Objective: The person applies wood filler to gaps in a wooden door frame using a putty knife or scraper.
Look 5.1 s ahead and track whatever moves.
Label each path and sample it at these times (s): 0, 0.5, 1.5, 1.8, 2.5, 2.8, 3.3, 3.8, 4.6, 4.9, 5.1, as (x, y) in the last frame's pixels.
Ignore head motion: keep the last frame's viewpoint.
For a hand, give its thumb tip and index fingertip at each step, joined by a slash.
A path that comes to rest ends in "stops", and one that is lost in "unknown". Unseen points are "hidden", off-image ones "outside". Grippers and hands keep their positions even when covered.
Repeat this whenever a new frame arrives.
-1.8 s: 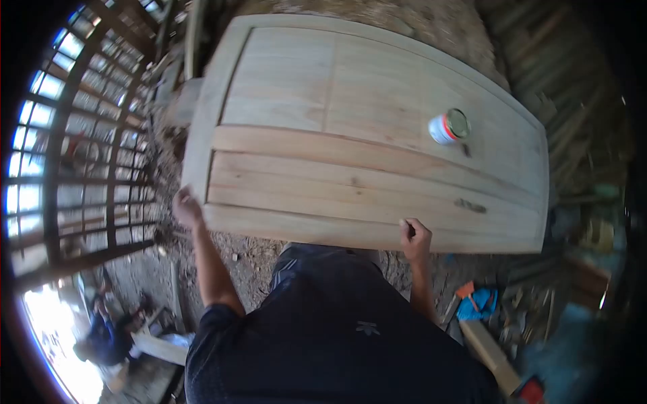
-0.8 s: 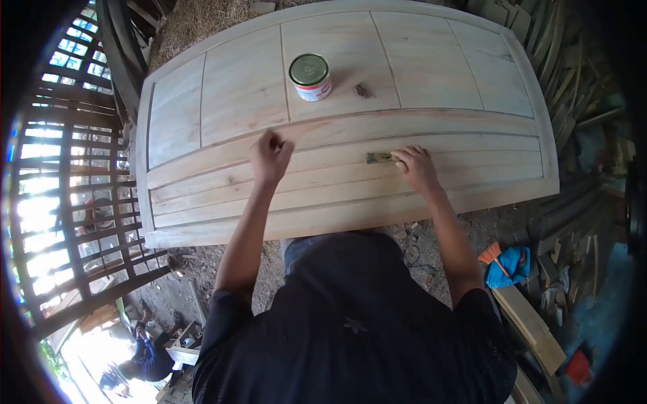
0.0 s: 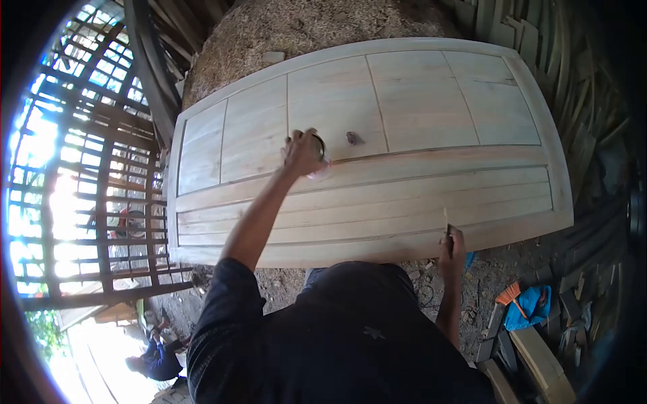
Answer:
red and white wood filler can: (316, 166) (339, 216) (367, 202) stops
round metal can lid: (314, 148) (337, 214) (366, 202) (371, 200) (330, 194) (308, 213) (320, 221) (328, 225) stops
putty knife: (447, 227) (374, 140) (485, 246) (460, 246) (430, 225) (410, 223) (377, 208) (363, 204) (368, 198) (367, 199) (370, 205)
left hand: (326, 166)/(314, 130) (346, 228)/(336, 191) (365, 223)/(360, 178) (370, 222)/(372, 179) (327, 195)/(331, 178) (284, 213)/(316, 202) (292, 219)/(322, 208) (302, 217)/(343, 211) stops
right hand: (447, 236)/(448, 226) (366, 148)/(371, 145) (475, 254)/(476, 249) (463, 248)/(453, 241) (435, 224)/(425, 219) (416, 221)/(406, 216) (385, 217)/(379, 202) (369, 194)/(370, 194) (379, 193)/(380, 193) stops

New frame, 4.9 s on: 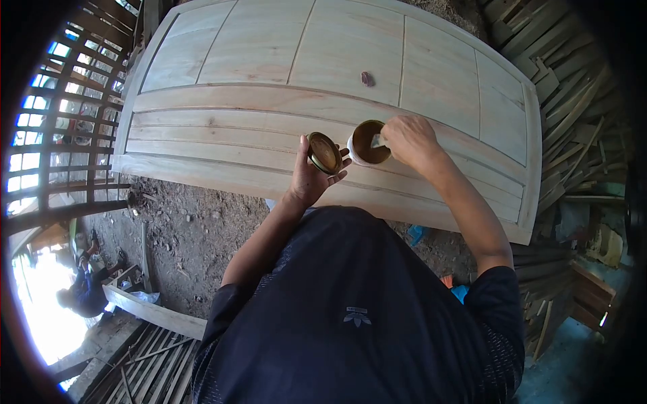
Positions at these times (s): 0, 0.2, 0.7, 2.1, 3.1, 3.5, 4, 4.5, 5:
red and white wood filler can: (369, 143) (369, 143) (369, 143) (369, 143) (422, 135) (495, 114) (502, 114) (509, 117) (509, 117)
round metal can lid: (323, 154) (325, 153) (319, 153) (364, 144) (438, 129) (506, 107) (510, 105) stops
putty knife: (380, 140) (380, 147) (398, 143) (406, 164) (501, 233) (540, 247) (535, 237) (531, 224) (536, 219)
left hand: (297, 137)/(341, 145) (299, 136)/(341, 145) (295, 137)/(333, 144) (378, 170)/(353, 116) (433, 146)/(440, 106) (500, 116)/(506, 97) (511, 115)/(504, 81) (397, 212)/(367, 207) (428, 215)/(427, 208)
right hand: (395, 140)/(395, 140) (397, 144)/(398, 144) (413, 146)/(411, 149) (413, 164)/(402, 168) (503, 240)/(498, 231) (541, 250)/(539, 242) (536, 241)/(533, 237) (533, 231)/(533, 222) (537, 225)/(536, 219)

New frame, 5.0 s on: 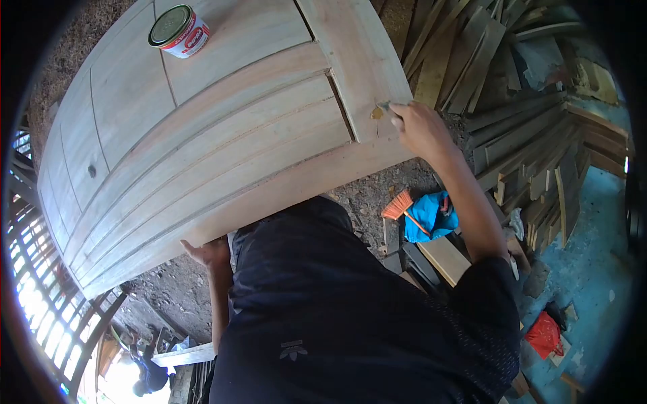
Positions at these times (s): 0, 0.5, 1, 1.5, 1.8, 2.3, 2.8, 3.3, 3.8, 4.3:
putty knife: (390, 112) (390, 154) (409, 135) (384, 149) (391, 136) (383, 119) (378, 134) (389, 142) (383, 162) (394, 124)
right hand: (397, 122)/(392, 111) (399, 155)/(399, 152) (418, 147)/(400, 132) (392, 159)/(391, 156) (413, 147)/(396, 136) (392, 129)/(389, 124) (384, 135)/(383, 130) (402, 159)/(390, 143) (389, 161)/(389, 156) (405, 140)/(394, 129)

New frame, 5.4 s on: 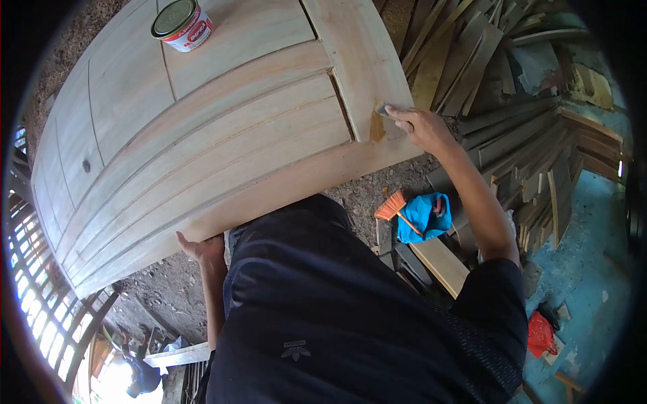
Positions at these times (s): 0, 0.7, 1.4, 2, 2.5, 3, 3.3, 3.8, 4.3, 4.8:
putty knife: (389, 113) (393, 113) (386, 147) (390, 137) (377, 145) (390, 168) (385, 170) (398, 147) (397, 152) (402, 161)
right hand: (407, 122)/(393, 111) (406, 126)/(396, 117) (397, 141)/(395, 139) (413, 152)/(396, 139) (386, 153)/(385, 147) (399, 163)/(394, 158) (397, 167)/(391, 160) (397, 162)/(395, 156) (405, 162)/(402, 151) (405, 172)/(400, 162)

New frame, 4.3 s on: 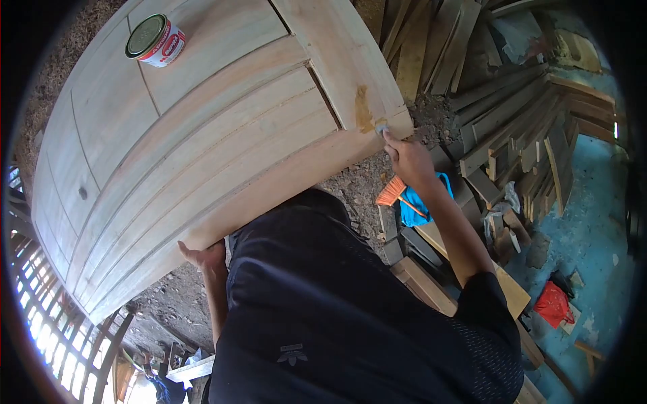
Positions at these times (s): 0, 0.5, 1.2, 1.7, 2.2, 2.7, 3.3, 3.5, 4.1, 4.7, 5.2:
putty knife: (385, 134) (392, 143) (398, 133) (381, 141) (411, 124) (404, 130) (404, 123) (416, 113) (366, 146) (365, 144) (354, 169)
right hand: (395, 144)/(391, 133) (396, 153)/(390, 145) (402, 150)/(398, 145) (395, 144)/(391, 138) (415, 138)/(413, 135) (416, 144)/(410, 139) (412, 136)/(407, 128) (415, 130)/(411, 124) (366, 162)/(366, 160) (373, 163)/(366, 157) (359, 161)/(359, 159)

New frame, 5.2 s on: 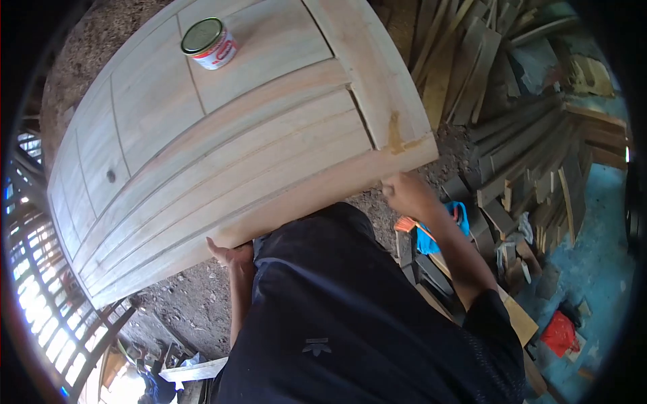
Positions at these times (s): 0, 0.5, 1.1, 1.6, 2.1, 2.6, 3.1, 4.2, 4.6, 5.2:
round metal can lid: (202, 35) (202, 35) (202, 35) (213, 30) (170, 30) (168, 188) hidden (191, 48) (212, 28) (204, 35)
putty knife: (385, 186) (376, 162) (376, 148) (398, 203) (316, 95) (198, 31) (199, 29) (244, 13) (449, 98) (432, 156)
left hand: (204, 237)/(221, 223) (200, 241)/(217, 230) (213, 112)/(159, 107) (227, 51)/(209, 18) (182, 26)/(170, 25) (182, 190)/(158, 174) unknown
right hand: (390, 178)/(390, 177) (379, 173)/(370, 160) (380, 151)/(369, 151) (392, 200)/(383, 196) (315, 99)/(311, 96) (207, 19)/(207, 23) (207, 12)/(216, 15) (247, 25)/(249, 16) (450, 103)/(447, 89) (437, 162)/(437, 149)

